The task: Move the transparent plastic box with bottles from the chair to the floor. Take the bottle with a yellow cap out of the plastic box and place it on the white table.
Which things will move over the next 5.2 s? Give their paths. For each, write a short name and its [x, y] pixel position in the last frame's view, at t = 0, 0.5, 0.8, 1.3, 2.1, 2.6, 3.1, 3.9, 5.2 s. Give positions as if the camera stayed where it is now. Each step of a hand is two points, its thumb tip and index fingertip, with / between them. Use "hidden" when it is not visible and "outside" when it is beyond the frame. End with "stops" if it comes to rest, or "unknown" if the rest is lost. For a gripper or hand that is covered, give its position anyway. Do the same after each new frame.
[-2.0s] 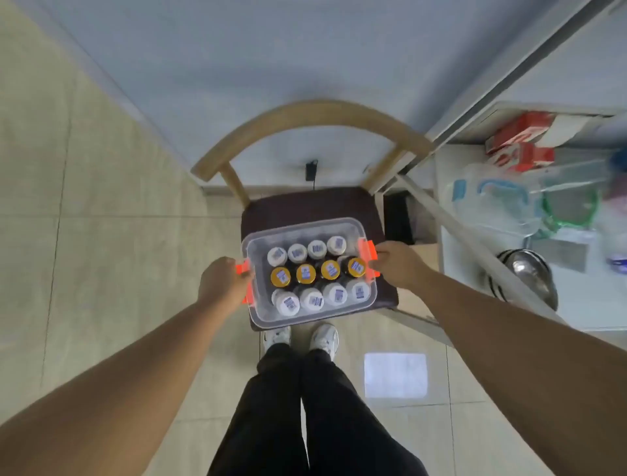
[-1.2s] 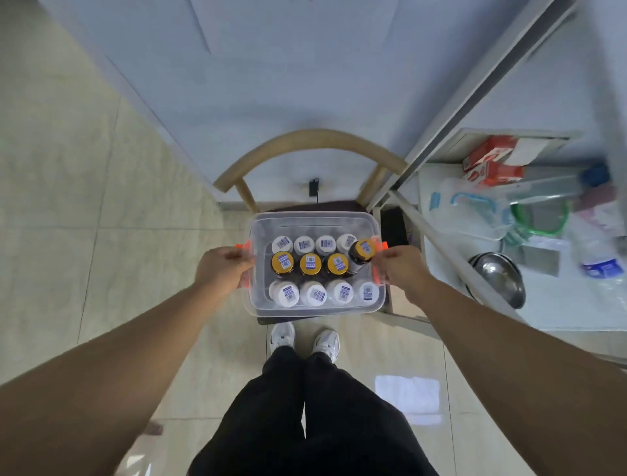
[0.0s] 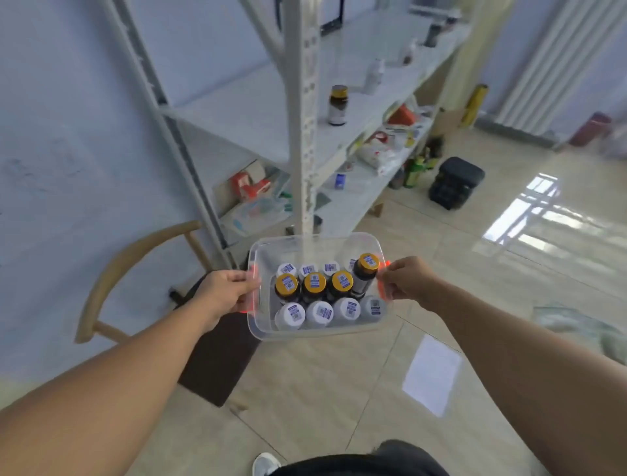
transparent plastic box with orange latches: [317, 287] [457, 257] [476, 219] [511, 162] [516, 113] [509, 109] [481, 139] [473, 145] [470, 148]
dark bottle with yellow cap: [287, 288] [287, 288] [287, 288] [287, 288] [287, 288] [287, 288] [287, 288] [287, 288] [473, 121]
dark bottle with yellow cap: [315, 287] [315, 287] [315, 287] [315, 287] [315, 287] [315, 287] [315, 287] [315, 287] [480, 124]
left hand: [260, 283]/[260, 281] [397, 247]/[391, 245] [427, 203]/[420, 202] [472, 144]/[469, 144] [488, 101]/[484, 103] [485, 100]/[484, 98] [463, 128]/[459, 130] [459, 136]/[452, 136] [474, 125]/[472, 124]
right hand: [380, 279]/[384, 283] [511, 245]/[516, 260] [531, 216]/[531, 230] [560, 165]/[555, 177] [553, 114]/[551, 122] [537, 113]/[539, 115] [505, 141]/[506, 143] [496, 144]/[497, 148] [478, 126]/[480, 127]

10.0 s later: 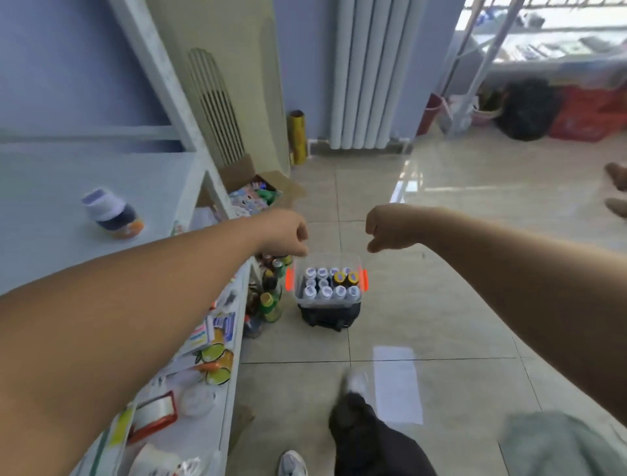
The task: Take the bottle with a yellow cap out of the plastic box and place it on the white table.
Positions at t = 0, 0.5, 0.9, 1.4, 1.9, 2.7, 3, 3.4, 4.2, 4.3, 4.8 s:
dark bottle with yellow cap: [339, 279] [339, 279] [339, 279] [340, 277] [338, 184] outside outside hidden hidden hidden hidden
dark bottle with yellow cap: [352, 280] [352, 280] [352, 280] [348, 277] [356, 188] outside outside outside hidden hidden hidden
left hand: [310, 252]/[306, 239] [327, 254]/[319, 252] [341, 276]/[336, 273] [344, 280]/[340, 275] [345, 191]/[340, 189] outside outside unknown
right hand: [368, 246]/[377, 235] [374, 242]/[371, 241] [354, 270]/[356, 269] [350, 280]/[353, 278] [349, 191]/[354, 184] outside outside unknown

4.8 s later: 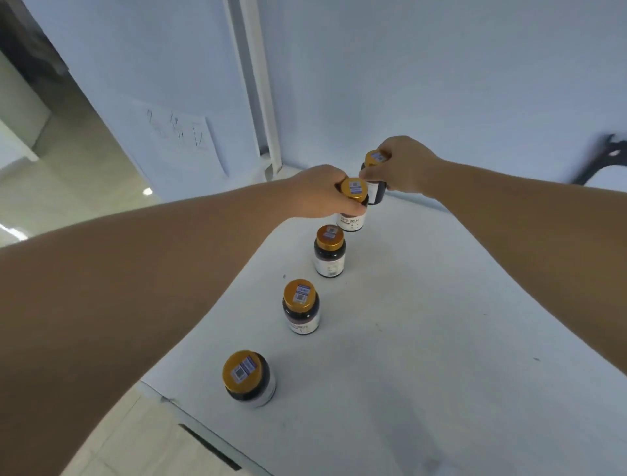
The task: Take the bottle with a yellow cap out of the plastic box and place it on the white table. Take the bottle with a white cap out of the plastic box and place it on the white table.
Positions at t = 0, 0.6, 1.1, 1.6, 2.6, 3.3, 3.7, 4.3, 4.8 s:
dark bottle with yellow cap: [353, 204] [351, 220] stops
dark bottle with yellow cap: [374, 178] [357, 179] stops
left hand: [364, 210]/[355, 207] [358, 190]/[339, 191] outside unknown
right hand: [360, 174]/[378, 171] [353, 180]/[372, 164] outside unknown

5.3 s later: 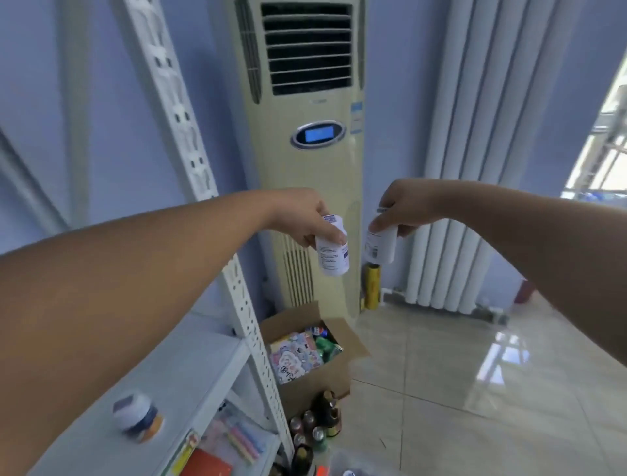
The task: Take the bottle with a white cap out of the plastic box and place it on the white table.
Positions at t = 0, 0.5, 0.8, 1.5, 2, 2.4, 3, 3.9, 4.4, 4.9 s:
white bottle with white cap: [332, 245] [67, 409] hidden hidden hidden hidden hidden hidden hidden hidden
white bottle with white cap: [381, 238] [168, 343] hidden hidden hidden hidden hidden hidden hidden hidden
left hand: [345, 238]/[329, 241] [76, 409]/[67, 399] unknown
right hand: [371, 227]/[389, 230] [143, 346]/[184, 325] unknown

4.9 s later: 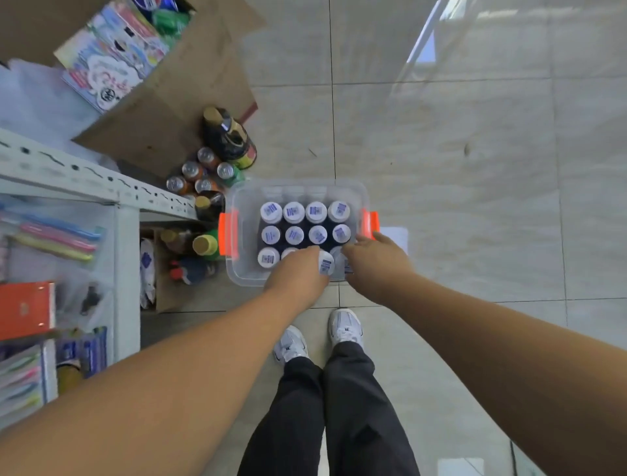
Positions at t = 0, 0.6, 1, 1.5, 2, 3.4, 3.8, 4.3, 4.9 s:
white bottle with white cap: [324, 262] [320, 246] outside hidden hidden hidden hidden hidden hidden
white bottle with white cap: [346, 262] [344, 248] outside hidden hidden hidden hidden hidden hidden
left hand: [324, 273]/[321, 267] [327, 252]/[321, 256] unknown

